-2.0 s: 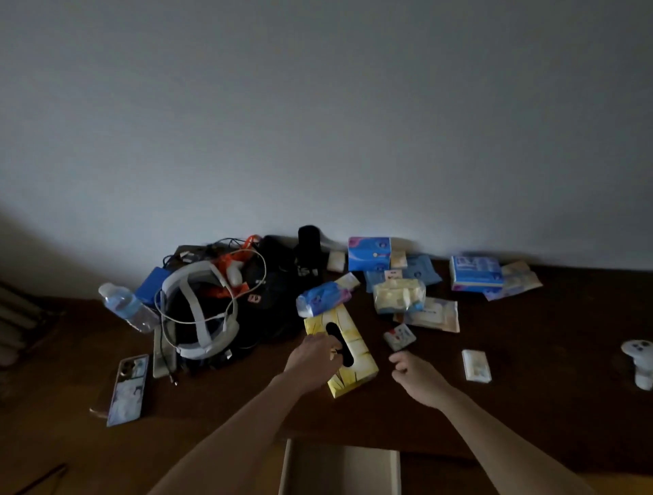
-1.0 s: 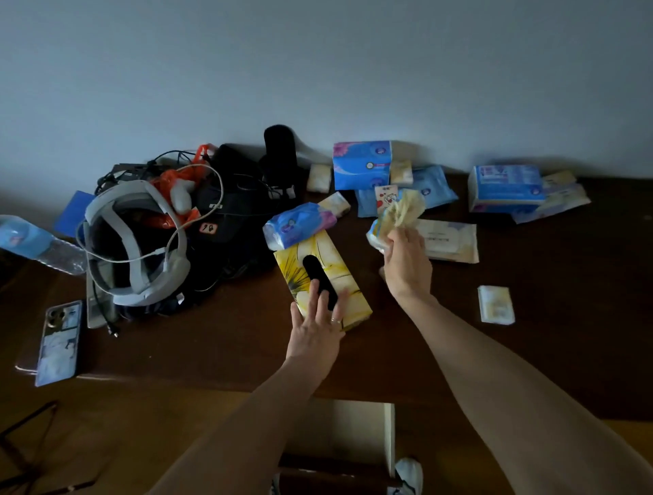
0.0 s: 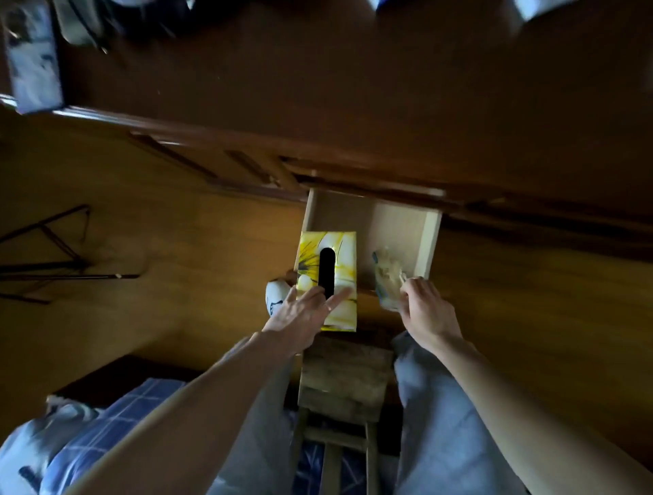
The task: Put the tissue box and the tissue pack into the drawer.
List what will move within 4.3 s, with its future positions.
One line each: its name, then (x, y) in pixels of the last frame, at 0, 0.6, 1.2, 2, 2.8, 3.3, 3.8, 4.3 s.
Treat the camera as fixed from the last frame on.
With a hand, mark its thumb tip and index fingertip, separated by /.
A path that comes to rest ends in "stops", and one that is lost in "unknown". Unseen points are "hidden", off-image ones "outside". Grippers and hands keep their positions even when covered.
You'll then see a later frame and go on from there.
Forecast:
yellow floral tissue box: (328, 279) (346, 240) (338, 252) (326, 252) (343, 245) (334, 258) stops
cream soft tissue pack: (389, 279) (382, 244) (388, 275) (383, 277) (383, 277) (383, 277) (388, 244) (325, 234)
left hand: (311, 321)/(344, 280) (336, 267)/(359, 243) (333, 276)/(353, 253) (324, 255)/(325, 246) (315, 248)/(293, 237) (316, 254)/(299, 240) stops
right hand: (402, 307)/(406, 298) (382, 254)/(388, 246) (395, 270)/(395, 269) (356, 256)/(358, 250) (356, 234)/(376, 231) (364, 259)/(371, 254) (386, 254)/(400, 242) (338, 243)/(337, 231)

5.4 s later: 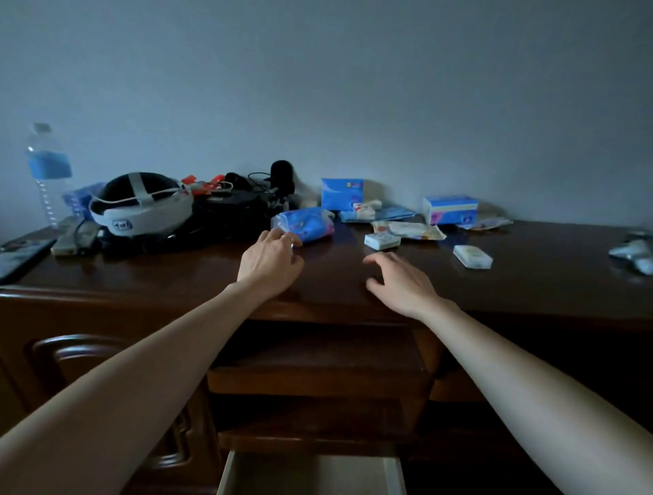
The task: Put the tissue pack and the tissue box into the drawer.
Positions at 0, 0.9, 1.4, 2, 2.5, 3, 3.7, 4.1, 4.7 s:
flat pastel wet wipes pack: (410, 231) (408, 227) (395, 246) (363, 448) outside outside (315, 487) (299, 478) (272, 475)
small grey patterned pocket tissue pack: (382, 241) (358, 237) (349, 253) (259, 449) outside outside outside stops
left hand: (295, 255)/(298, 243) (360, 254)/(357, 236) (348, 267)/(343, 248) (256, 440)/(261, 417) outside outside outside outside outside
right hand: (367, 277)/(363, 259) (383, 238)/(391, 230) (374, 262)/(394, 269) (358, 474)/(360, 477) outside outside (320, 488)/(335, 488) outside/(319, 473) outside/(293, 489)

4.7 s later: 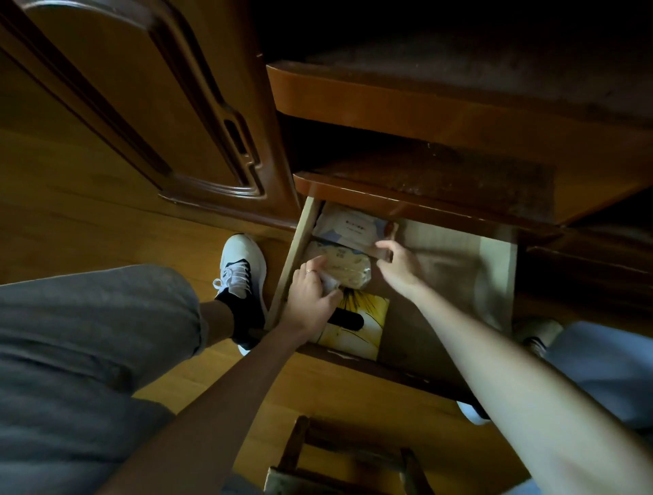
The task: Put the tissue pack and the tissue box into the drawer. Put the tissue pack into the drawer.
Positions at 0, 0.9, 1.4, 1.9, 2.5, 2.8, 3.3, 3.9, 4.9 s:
small grey patterned pocket tissue pack: (326, 282) (414, 293) (379, 279) stops
left hand: (337, 289)/(325, 257) (353, 324)/(363, 293) (353, 324)/(363, 294) (358, 330)/(364, 293) unknown
right hand: (379, 259)/(375, 244) (427, 286)/(431, 275) (383, 282)/(388, 266) (407, 271)/(410, 269) unknown

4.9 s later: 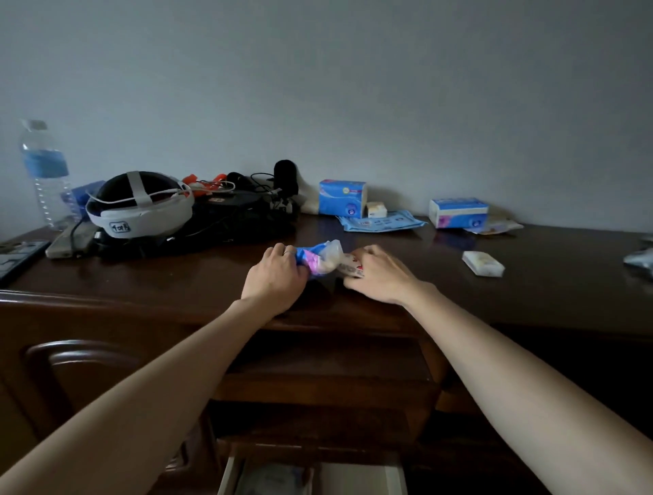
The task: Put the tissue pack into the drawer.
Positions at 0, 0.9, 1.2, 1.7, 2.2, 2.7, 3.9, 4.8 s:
crumpled blue soft tissue pack: (314, 259) outside outside outside outside outside outside outside
small red and white pocket tissue pack: (353, 265) outside outside outside outside outside outside outside
left hand: (299, 260)/(294, 254) outside outside outside outside outside outside/(221, 494) outside/(285, 484)
right hand: (343, 280)/(349, 262) outside outside outside outside outside outside outside

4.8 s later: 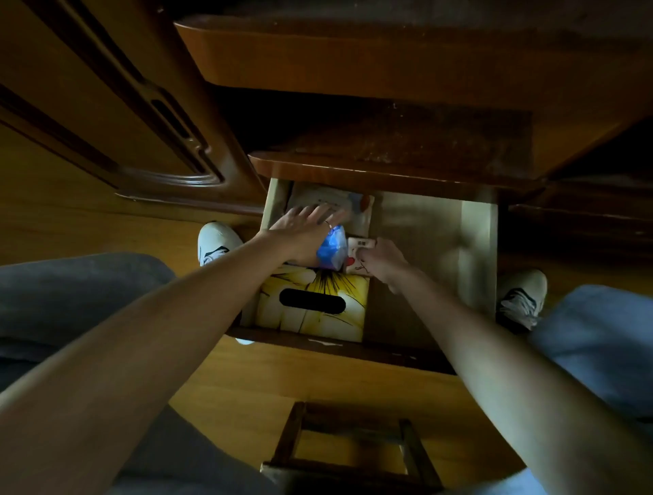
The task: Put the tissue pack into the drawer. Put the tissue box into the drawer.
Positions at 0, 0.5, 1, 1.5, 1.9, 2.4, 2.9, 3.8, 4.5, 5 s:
crumpled blue soft tissue pack: (324, 248) (320, 249) (309, 276) stops
blue tissue box pack with pink flower: hidden hidden hidden hidden hidden outside outside hidden hidden (350, 267)
blue and white tissue box pack: hidden hidden hidden outside outside outside outside hidden hidden (444, 272)
left hand: (316, 260)/(342, 209) (317, 263)/(340, 224) (337, 211)/(352, 196) unknown
right hand: (359, 250)/(361, 248) (350, 251)/(349, 266) (392, 263)/(396, 245) unknown

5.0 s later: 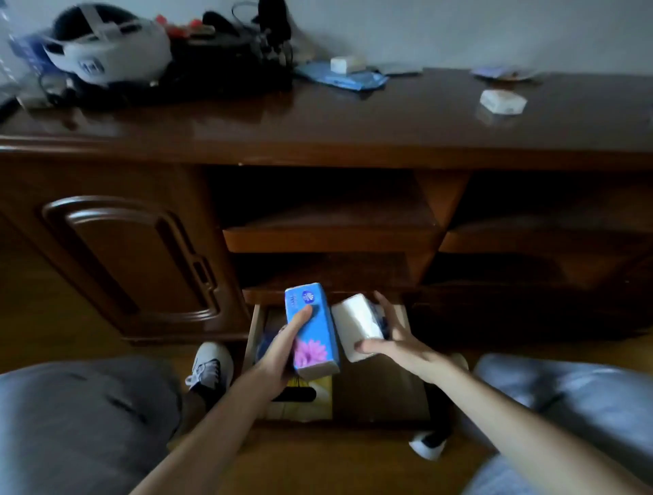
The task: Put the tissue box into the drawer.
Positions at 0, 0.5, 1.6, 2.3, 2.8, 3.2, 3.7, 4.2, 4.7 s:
blue tissue box pack with pink flower: (311, 331) (287, 355) (266, 352) (296, 364) (335, 380) (364, 377) (354, 389) stops
blue and white tissue box pack: (360, 327) (359, 391) (361, 385) (381, 381) (389, 404) (398, 407) stops
left hand: (317, 314)/(321, 322) (295, 338)/(284, 341) (279, 336)/(255, 343) (310, 350)/(273, 345) (351, 368)/(317, 355) (345, 364)/(345, 367) (316, 372)/(317, 363) (343, 392)/(332, 351) (357, 377)/(337, 345)
right hand: (356, 351)/(371, 296) (339, 385)/(368, 369) (368, 402)/(367, 366) (370, 382)/(374, 342) (365, 396)/(366, 377) (353, 360)/(368, 352) (351, 373)/(361, 368) (351, 371)/(352, 363) (353, 366)/(355, 346)

